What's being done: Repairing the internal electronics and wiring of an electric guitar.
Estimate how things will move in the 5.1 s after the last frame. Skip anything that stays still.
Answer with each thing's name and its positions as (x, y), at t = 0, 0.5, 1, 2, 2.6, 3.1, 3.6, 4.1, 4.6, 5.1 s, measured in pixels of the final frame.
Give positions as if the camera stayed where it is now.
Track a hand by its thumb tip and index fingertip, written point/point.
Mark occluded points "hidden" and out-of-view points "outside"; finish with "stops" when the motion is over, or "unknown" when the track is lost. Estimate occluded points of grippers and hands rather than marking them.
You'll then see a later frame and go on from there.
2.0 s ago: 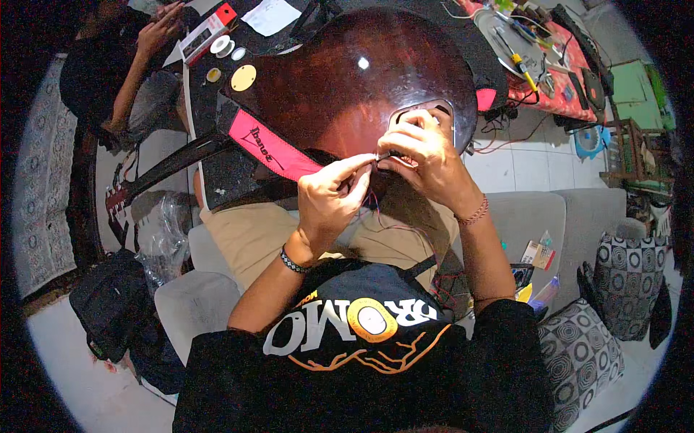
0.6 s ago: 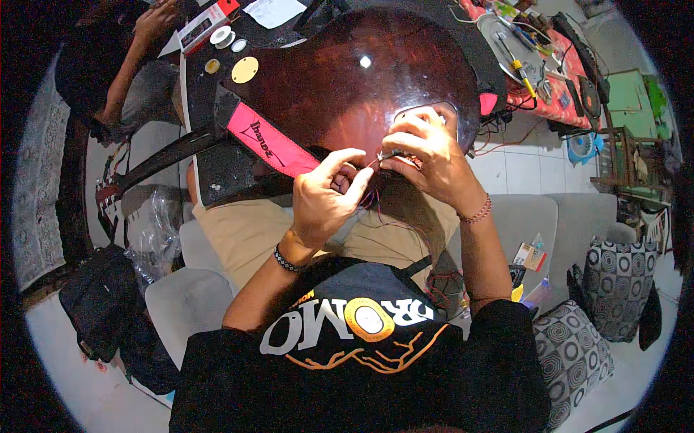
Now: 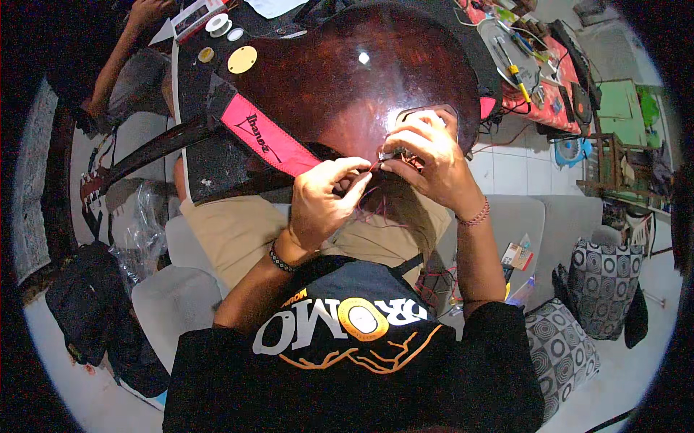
small silver potentiometer: (385, 156) (385, 154) (393, 149) (388, 154) (387, 154) (384, 156) (389, 163) (389, 167) (391, 167) (389, 173)
left hand: (365, 178)/(363, 159) (364, 170)/(368, 157) (370, 170)/(373, 166) (367, 164)/(374, 155) (367, 163)/(376, 155) (368, 165)/(372, 157) (382, 167)/(382, 166) (384, 173)/(383, 171) (382, 173)/(380, 170) (382, 177)/(377, 175)
right hand: (385, 166)/(390, 150) (386, 163)/(388, 147) (396, 160)/(400, 138) (388, 165)/(398, 152) (388, 163)/(394, 154) (388, 163)/(396, 156) (391, 176)/(396, 166) (393, 180)/(398, 170) (401, 175)/(404, 157) (395, 178)/(393, 168)

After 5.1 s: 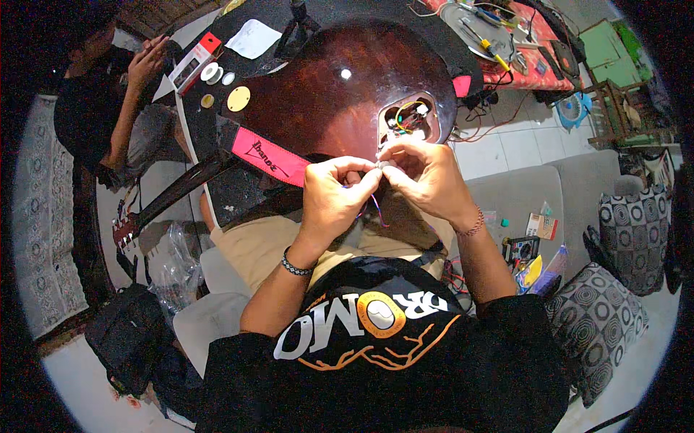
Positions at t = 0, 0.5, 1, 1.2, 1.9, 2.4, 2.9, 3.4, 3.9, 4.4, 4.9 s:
small silver potentiometer: (382, 166) (382, 170) (372, 160) (385, 162) (388, 159) (383, 154) (392, 160) (374, 152) (365, 157) (370, 164) (354, 154)
bundle of thin red and blue wires: (373, 206) (370, 204) (363, 197) (373, 202) (369, 204) (366, 199) (376, 210) (363, 203) (359, 203) (369, 206) (381, 199)
left hand: (376, 171)/(373, 171) (378, 177)/(375, 176) (368, 163)/(368, 167) (383, 166)/(380, 168) (385, 164)/(384, 167) (382, 159)/(379, 162) (388, 167)/(385, 171) (368, 155)/(372, 162) (360, 156)/(365, 161) (358, 167)/(362, 169) (343, 153)/(350, 155)
right hand: (388, 169)/(384, 160) (386, 167)/(380, 164) (377, 158)/(374, 161) (389, 160)/(390, 166) (390, 159)/(390, 161) (383, 157)/(379, 154) (389, 165)/(389, 162) (381, 152)/(372, 148) (371, 157)/(369, 154) (386, 170)/(375, 150) (462, 192)/(466, 179)

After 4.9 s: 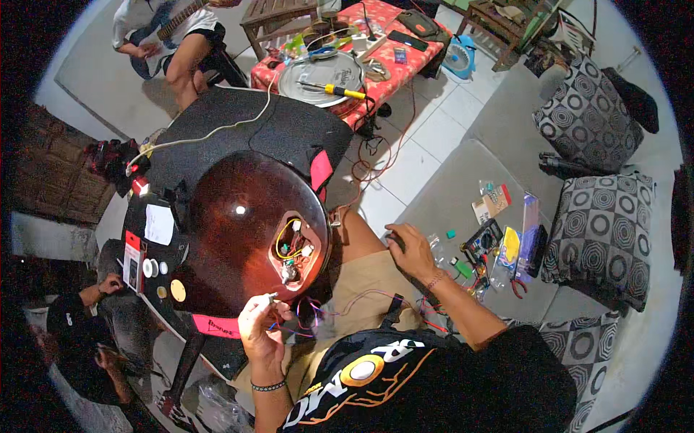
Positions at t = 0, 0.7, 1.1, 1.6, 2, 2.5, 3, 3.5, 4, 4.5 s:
small silver potentiometer: (272, 297) (247, 285) (242, 285) (237, 283) (235, 290) (306, 292) (293, 296) (282, 292) (289, 283) (292, 292)
bundle of thin red and blue wires: (312, 315) (297, 315) (296, 311) (301, 310) (298, 310) (337, 339) (316, 334) (294, 329) hidden hidden
left hand: (263, 302)/(270, 298) (238, 293)/(250, 287) (233, 288)/(244, 282) (230, 288)/(240, 279) (226, 299)/(237, 286) (304, 297)/(316, 293) (289, 301)/(299, 301) (281, 298)/(287, 299) (288, 292)/(290, 290) (290, 302)/(290, 296)
right hand: (393, 241)/(389, 228) (375, 227)/(378, 225) (377, 240)/(379, 236) (410, 300)/(414, 300) (398, 292)/(401, 288) (387, 254)/(379, 242) (378, 274)/(373, 263) (374, 214)/(367, 204) (191, 231)/(187, 227) (202, 251)/(191, 249)

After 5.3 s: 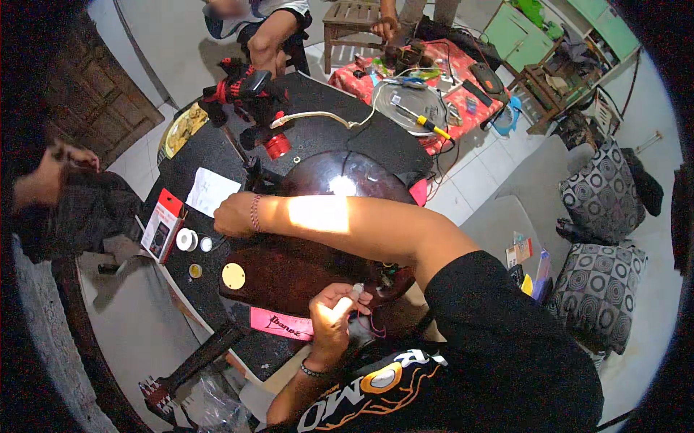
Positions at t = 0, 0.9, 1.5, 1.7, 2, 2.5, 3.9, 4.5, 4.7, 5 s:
small silver potentiometer: (357, 289) (344, 263) (359, 271) (371, 278) (395, 295) (386, 292) (375, 295) (380, 288) (379, 288) (383, 296)
bundle of thin red and blue wires: (371, 327) (368, 312) (368, 316) (376, 321) (401, 320) (388, 317) (369, 340) (377, 320) stops
metal tweezers: hidden (398, 290) (400, 260) (405, 264) (426, 288) (419, 290) (398, 273) (393, 275) (408, 277) (395, 298)
left hand: (356, 291)/(359, 292) (333, 269)/(344, 263) (352, 274)/(358, 274) (369, 279)/(370, 285) (394, 297)/(392, 298) (387, 293)/(384, 297) (376, 295)/(374, 302) (380, 287)/(377, 295) (380, 288)/(377, 295) (384, 298)/(382, 301)
right hand: (227, 231)/(231, 228) (396, 294)/(396, 283) (398, 267)/(393, 256) (398, 270)/(391, 259) (408, 291)/(405, 282) (405, 295)/(403, 280) (402, 276)/(393, 261) (399, 272)/(388, 259) (411, 279)/(397, 260) (402, 301)/(387, 285)

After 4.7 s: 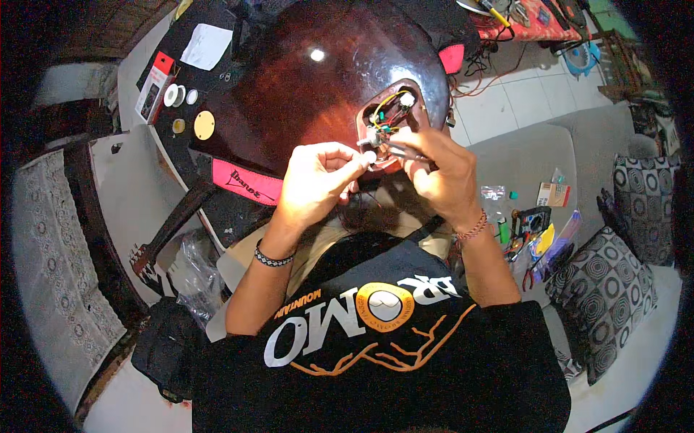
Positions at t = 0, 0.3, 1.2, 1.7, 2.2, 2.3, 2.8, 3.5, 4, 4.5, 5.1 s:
small silver potentiometer: (369, 158) (372, 170) (370, 158) (370, 152) (370, 152) (371, 151) (371, 154) (349, 139) (344, 144) stops
bundle of thin red and blue wires: (360, 199) (361, 202) (356, 202) (359, 196) (357, 199) (356, 198) (349, 201) (335, 200) (331, 195) (349, 207) (345, 211)
metal tweezers: (408, 153) (385, 177) (391, 162) (391, 153) (391, 154) (392, 154) (387, 163) (365, 148) (354, 219) (375, 213) (399, 180)
left hand: (370, 158)/(366, 168) (372, 173)/(370, 177) (358, 170)/(355, 162) (356, 163)/(352, 156) (356, 161)/(354, 157) (358, 162)/(356, 157) (345, 162)/(342, 159) (329, 153)/(325, 147) (313, 154)/(315, 146) (307, 189)/(312, 159) (330, 183)/(335, 177)
right hand: (415, 159)/(398, 126) (397, 184)/(380, 157) (388, 166)/(379, 148) (382, 159)/(381, 141) (377, 156)/(379, 141) (380, 158)/(383, 144) (387, 166)/(379, 148) (368, 149)/(365, 136) (352, 223)/(341, 203) (369, 213)/(360, 199) (378, 178)/(367, 155)

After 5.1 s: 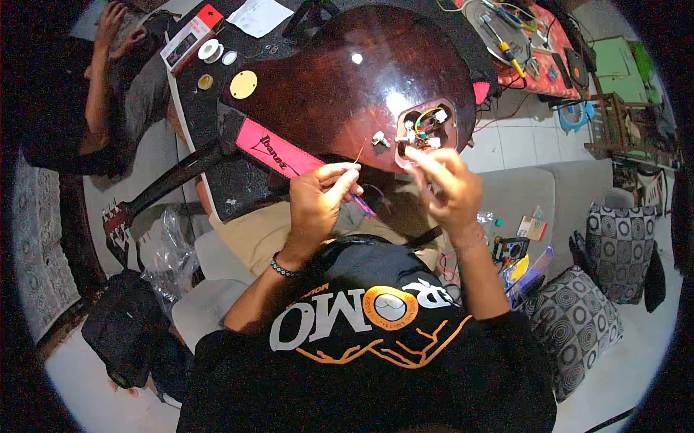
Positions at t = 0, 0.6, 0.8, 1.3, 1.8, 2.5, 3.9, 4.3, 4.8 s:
bundle of thin red and blue wires: (363, 204) (365, 207) (365, 207) (369, 204) (370, 204) (374, 200) stops
metal tweezers: (427, 180) (389, 145) (388, 143) (384, 143) (384, 143) (382, 145) (390, 142) stops
left hand: (355, 173)/(359, 169) (357, 173)/(361, 170) (358, 173)/(363, 171) (361, 171)/(365, 170) (361, 171)/(366, 169) (363, 168)/(369, 167) (369, 165)/(375, 166) stops
right hand: (406, 176)/(406, 151) (394, 146)/(384, 127) (392, 146)/(384, 127) (390, 144)/(385, 128) (388, 143)/(386, 127) (384, 143)/(387, 130) (392, 137)/(392, 125) stops

